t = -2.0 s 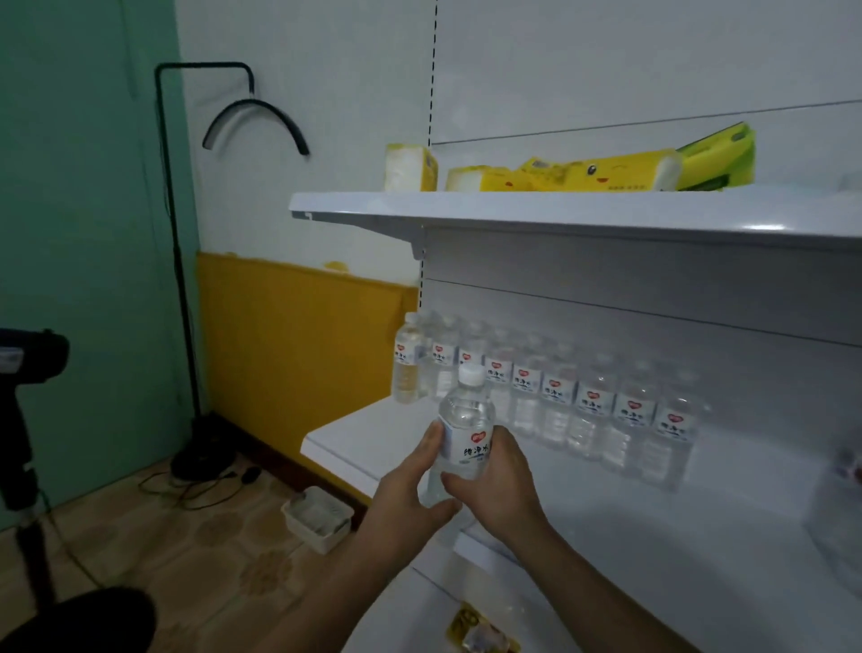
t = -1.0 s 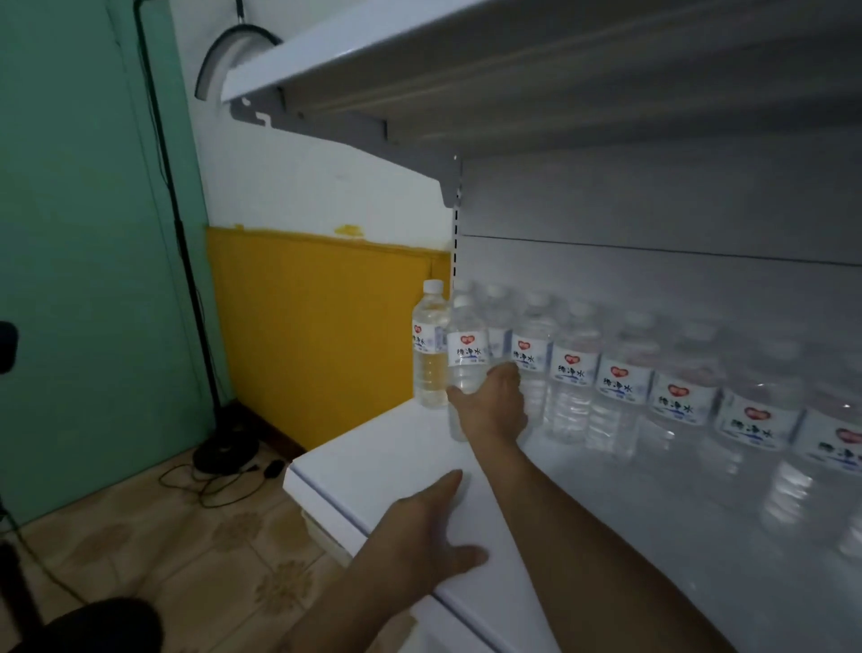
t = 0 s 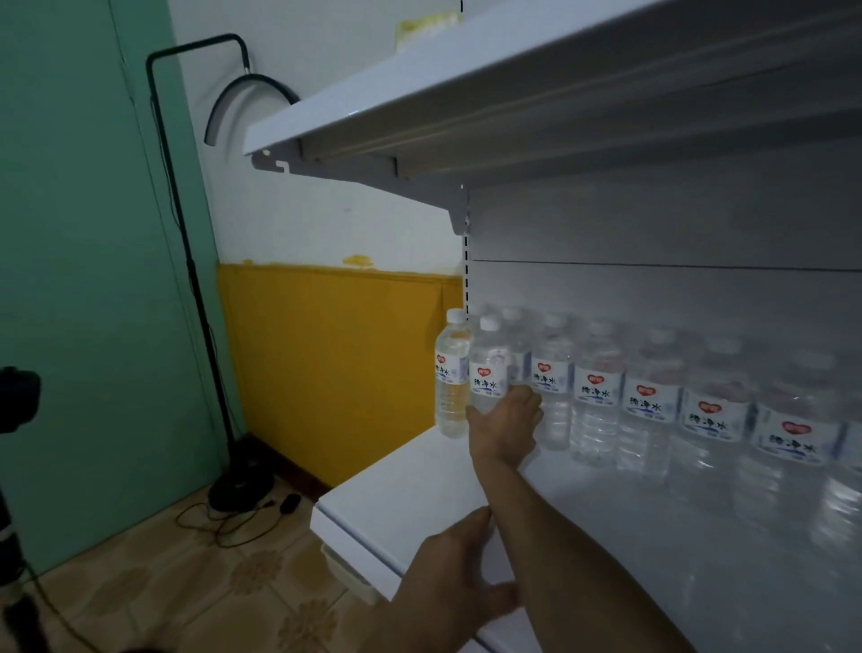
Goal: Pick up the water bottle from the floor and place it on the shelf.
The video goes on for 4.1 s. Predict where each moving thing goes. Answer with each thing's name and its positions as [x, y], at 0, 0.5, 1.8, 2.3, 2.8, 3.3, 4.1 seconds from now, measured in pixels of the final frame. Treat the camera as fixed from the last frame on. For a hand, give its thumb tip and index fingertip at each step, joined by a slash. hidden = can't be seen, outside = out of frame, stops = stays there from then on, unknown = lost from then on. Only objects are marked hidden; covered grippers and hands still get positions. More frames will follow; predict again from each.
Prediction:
left hand: [540, 573]/[514, 504] [532, 583]/[490, 504] unknown

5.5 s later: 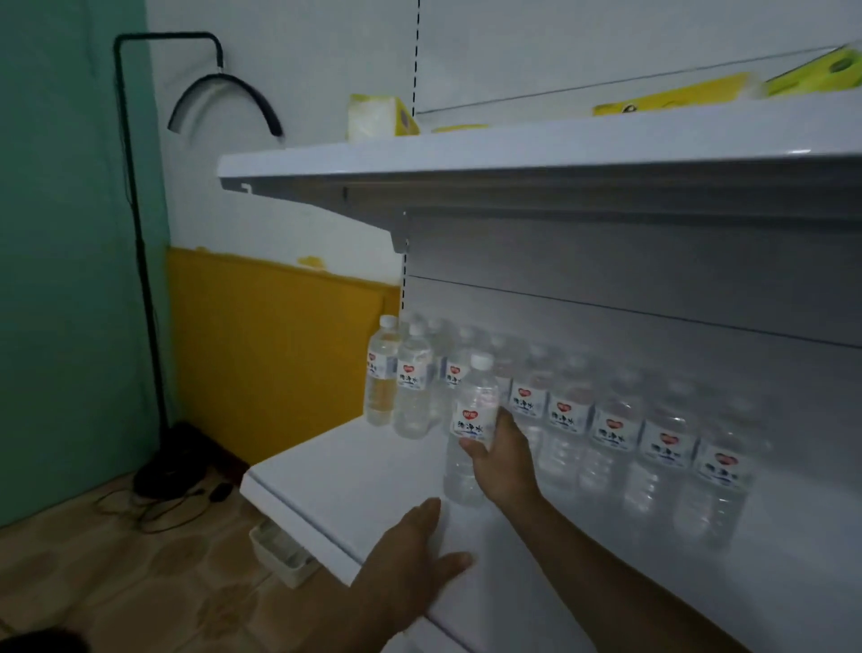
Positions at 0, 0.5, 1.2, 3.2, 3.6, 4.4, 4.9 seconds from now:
water bottle with white heart-logo label: [473, 429] [449, 393] stops
left hand: [474, 544]/[436, 487] [482, 550]/[455, 509] [435, 515]/[415, 480] unknown
right hand: [462, 439]/[480, 412] [441, 402]/[464, 383] [442, 457]/[466, 440] unknown

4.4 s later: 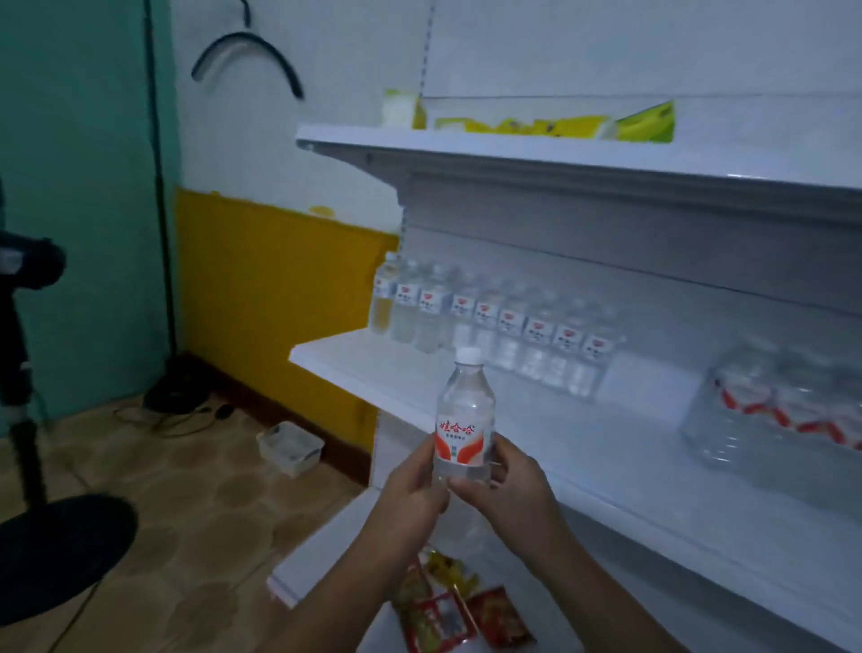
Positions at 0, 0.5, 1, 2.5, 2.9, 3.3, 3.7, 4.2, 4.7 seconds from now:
water bottle with red label: [462, 451] [666, 437] [523, 365] outside [766, 426] [746, 414] [748, 418] [758, 418] [761, 416]
left hand: [455, 488]/[478, 438] [665, 512]/[675, 414] [537, 412]/[513, 340] outside [734, 523]/[681, 464] [749, 530]/[702, 482] [750, 529]/[704, 479] [750, 529]/[703, 480] [685, 510]/[647, 457]
right hand: [446, 479]/[458, 444] [640, 466]/[655, 421] [506, 392]/[517, 362] outside [738, 444]/[759, 423] [719, 429]/[749, 408] [724, 432]/[749, 409] [735, 434]/[759, 418] [734, 447]/[763, 424]

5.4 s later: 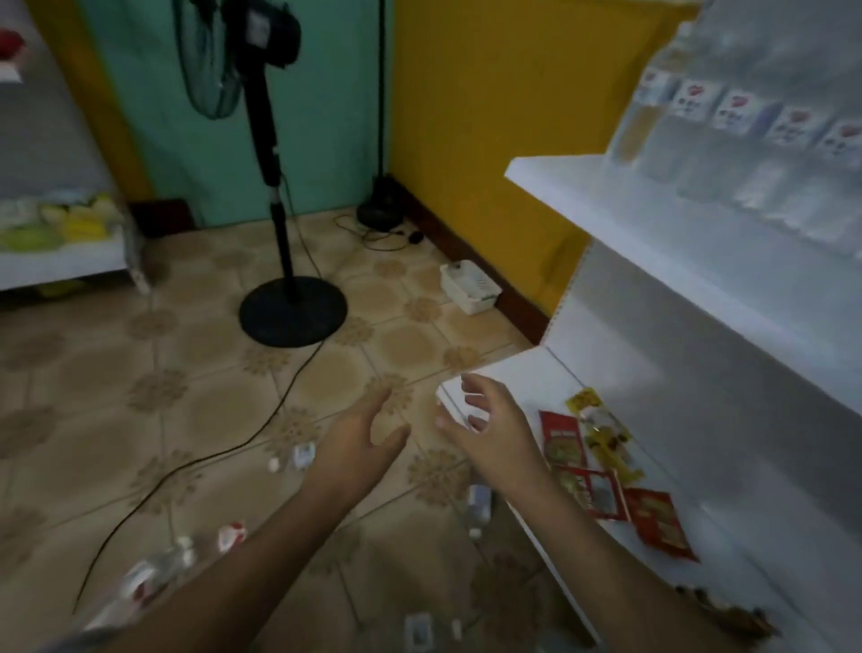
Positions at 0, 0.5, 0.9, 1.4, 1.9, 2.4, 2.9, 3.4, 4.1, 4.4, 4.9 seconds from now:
water bottle with white heart-logo label: [306, 455] [306, 455] [314, 454] [337, 399] [585, 224] outside outside [826, 160] [793, 139] stops
left hand: [411, 421]/[390, 381] [316, 471]/[300, 461] [311, 479]/[312, 471] [327, 439]/[327, 403] [569, 302]/[569, 220] outside outside [788, 265]/[761, 220] [780, 264]/[756, 226] [673, 235]/[655, 202] [421, 314]/[398, 279]
right hand: [434, 417]/[456, 374] [319, 457]/[330, 426] [321, 464]/[313, 442] [341, 414]/[336, 395] [563, 272]/[576, 227] outside outside [786, 182]/[820, 166] [757, 161]/[786, 162] [756, 166]/[775, 180] [487, 285]/[511, 256]

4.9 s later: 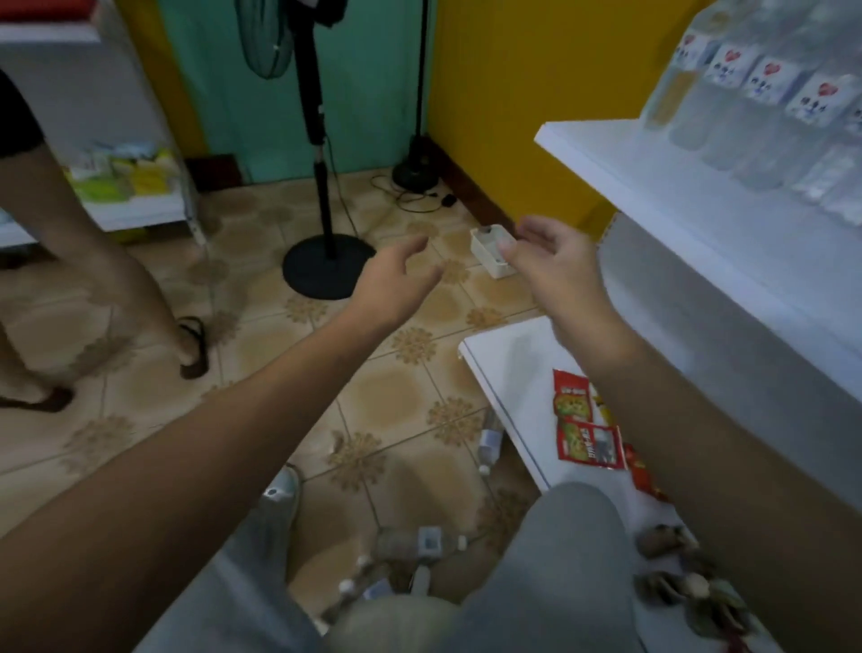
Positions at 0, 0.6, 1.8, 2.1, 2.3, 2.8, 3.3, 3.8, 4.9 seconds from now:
water bottle with red label: [288, 451] [288, 451] [302, 394] [355, 298] [445, 234] outside hidden hidden outside
left hand: [445, 259]/[428, 231] [271, 424]/[260, 417] [297, 408]/[293, 390] [347, 326]/[341, 290] [432, 268]/[432, 220] outside unknown
right hand: [498, 237]/[521, 215] [272, 396]/[286, 365] [302, 414]/[303, 400] [355, 325]/[351, 297] [425, 258]/[441, 229] outside unknown

